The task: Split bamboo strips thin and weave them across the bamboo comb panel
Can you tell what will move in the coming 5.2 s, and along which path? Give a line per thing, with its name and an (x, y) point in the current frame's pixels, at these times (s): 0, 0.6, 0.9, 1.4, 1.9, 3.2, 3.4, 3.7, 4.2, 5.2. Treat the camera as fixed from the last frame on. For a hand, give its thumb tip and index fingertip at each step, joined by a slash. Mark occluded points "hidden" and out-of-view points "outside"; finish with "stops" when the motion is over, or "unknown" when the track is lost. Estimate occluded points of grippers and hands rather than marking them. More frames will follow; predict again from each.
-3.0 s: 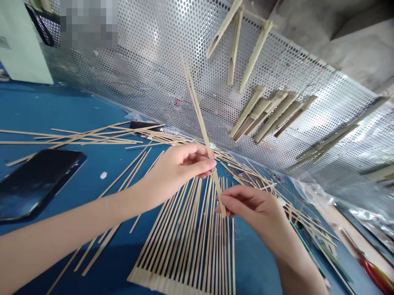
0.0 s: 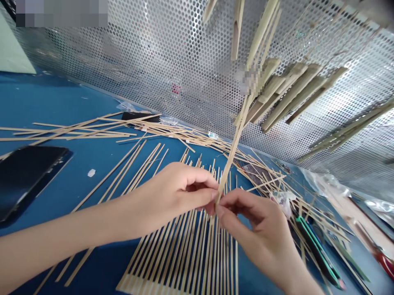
thin bamboo strip: (240, 127) (238, 130) (233, 135) (226, 136) (234, 136) (226, 132) (232, 130) (235, 131) (239, 135) (257, 143)
left hand: (217, 194)/(220, 212) (217, 207)/(222, 227) (219, 216)/(220, 237) (218, 206)/(221, 230) (218, 208)/(210, 239) (204, 202)/(204, 218) (205, 201)/(207, 217) (207, 204)/(201, 227) (207, 210)/(201, 230) (207, 211)/(205, 226)
right hand: (218, 209)/(217, 222) (221, 202)/(218, 204) (221, 204)/(214, 207) (224, 194)/(218, 198) (224, 207)/(213, 200) (211, 202)/(206, 211) (214, 198)/(209, 205) (213, 200)/(208, 208) (213, 206)/(208, 215) (216, 208)/(214, 216)

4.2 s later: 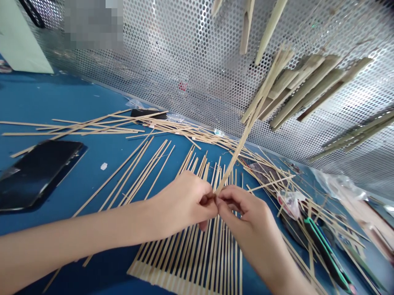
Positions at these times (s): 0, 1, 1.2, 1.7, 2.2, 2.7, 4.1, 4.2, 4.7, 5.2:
thin bamboo strip: (247, 131) (267, 139) (271, 140) (275, 136) (248, 136) (221, 155) (229, 171) (230, 170) (240, 159) (250, 161)
left hand: (213, 205)/(207, 223) (214, 205)/(211, 220) (215, 209)/(208, 223) (211, 210)/(204, 222) (220, 209)/(221, 215) (225, 183)/(222, 189) (227, 191)/(225, 208) (224, 190)/(226, 208) (222, 205)/(227, 216) (220, 207)/(218, 227)
right hand: (220, 201)/(215, 209) (222, 202)/(220, 210) (223, 205)/(221, 214) (225, 204)/(221, 210) (227, 192)/(219, 184) (223, 193)/(218, 211) (221, 204)/(224, 187) (223, 199)/(225, 188) (225, 202)/(232, 199) (224, 205)/(227, 203)

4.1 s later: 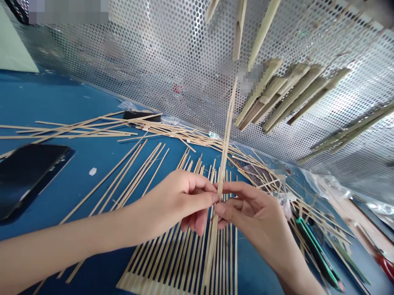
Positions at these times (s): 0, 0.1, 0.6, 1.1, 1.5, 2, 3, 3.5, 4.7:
thin bamboo strip: (222, 176) (223, 174) (233, 163) (243, 166) (231, 166) (251, 160) (255, 162) (253, 165) (249, 176)
left hand: (220, 196)/(218, 214) (217, 196)/(219, 214) (216, 211)/(220, 221) (214, 212)/(211, 233) (215, 205)/(211, 227) (216, 192)/(215, 194) (211, 192)/(211, 197) (207, 191)/(208, 197) (199, 201)/(205, 207)
right hand: (214, 209)/(217, 192) (216, 205)/(218, 193) (218, 207)/(225, 204) (217, 210)/(221, 208) (217, 205)/(221, 204) (217, 192)/(216, 197) (214, 195)/(214, 199) (212, 195)/(213, 196) (211, 208)/(203, 213)

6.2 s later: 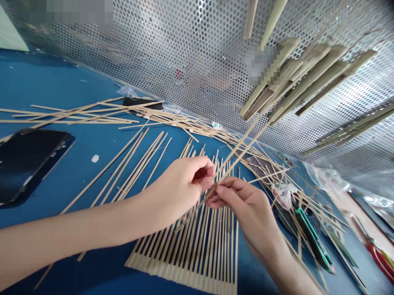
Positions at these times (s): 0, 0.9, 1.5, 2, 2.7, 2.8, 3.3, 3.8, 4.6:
thin bamboo strip: (233, 153) (220, 146) (219, 166) (201, 129) (158, 111) (167, 118) (181, 136) (108, 102) (59, 121)
thin bamboo strip: (240, 156) (240, 154) (227, 168) (223, 169) (205, 158) (204, 157) (186, 161) (164, 149) (138, 163)
left hand: (208, 180)/(210, 185) (213, 167)/(215, 169) (216, 178)/(218, 189) (200, 139)/(199, 144) (165, 127)/(161, 129) (171, 126)/(168, 139) (186, 145)/(182, 160) (114, 110)/(119, 112) (47, 144)/(56, 125)
right hand: (214, 184)/(214, 190) (224, 177)/(222, 185) (223, 183)/(222, 173) (218, 194)/(215, 181) (215, 192)/(206, 187) (215, 195)/(206, 186) (207, 200)/(203, 205) (208, 191)/(206, 194) (141, 131)/(146, 130)

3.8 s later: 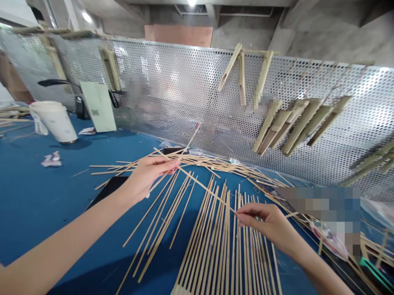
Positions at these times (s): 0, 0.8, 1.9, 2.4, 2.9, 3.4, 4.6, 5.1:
thin bamboo strip: (177, 160) (148, 171) (168, 186) (153, 199) (171, 207) (183, 230) (223, 235) (199, 201)
thin bamboo strip: (200, 184) (181, 195) hidden hidden hidden hidden hidden hidden
left hand: (180, 163)/(180, 164) (151, 183)/(152, 173) (135, 189)/(137, 186) (127, 156)/(128, 150) (171, 185)/(174, 182) (187, 187)/(191, 188) (136, 142)/(138, 151) (169, 255)/(177, 219)
right hand: (236, 216)/(235, 220) (183, 172)/(186, 171) (219, 175)/(217, 176) (202, 234)/(203, 228) (198, 249)/(202, 245) (189, 266)/(183, 280) (219, 240)/(214, 243) (199, 202)/(201, 207)

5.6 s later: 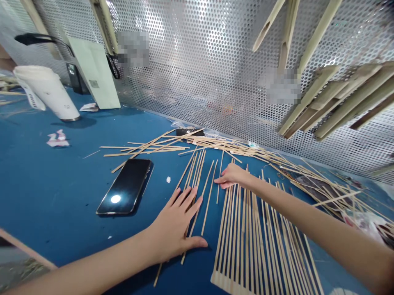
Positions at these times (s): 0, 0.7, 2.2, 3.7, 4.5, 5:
thin bamboo strip: (220, 176) (222, 176) (201, 211) hidden hidden hidden
left hand: (208, 247)/(205, 200) (209, 235)/(209, 200) (198, 213)/(190, 184) unknown
right hand: (216, 167)/(217, 170) (220, 162)/(222, 162) (206, 192)/(214, 176) (211, 142)/(212, 139) (207, 140)/(207, 137) (155, 144)/(155, 140)

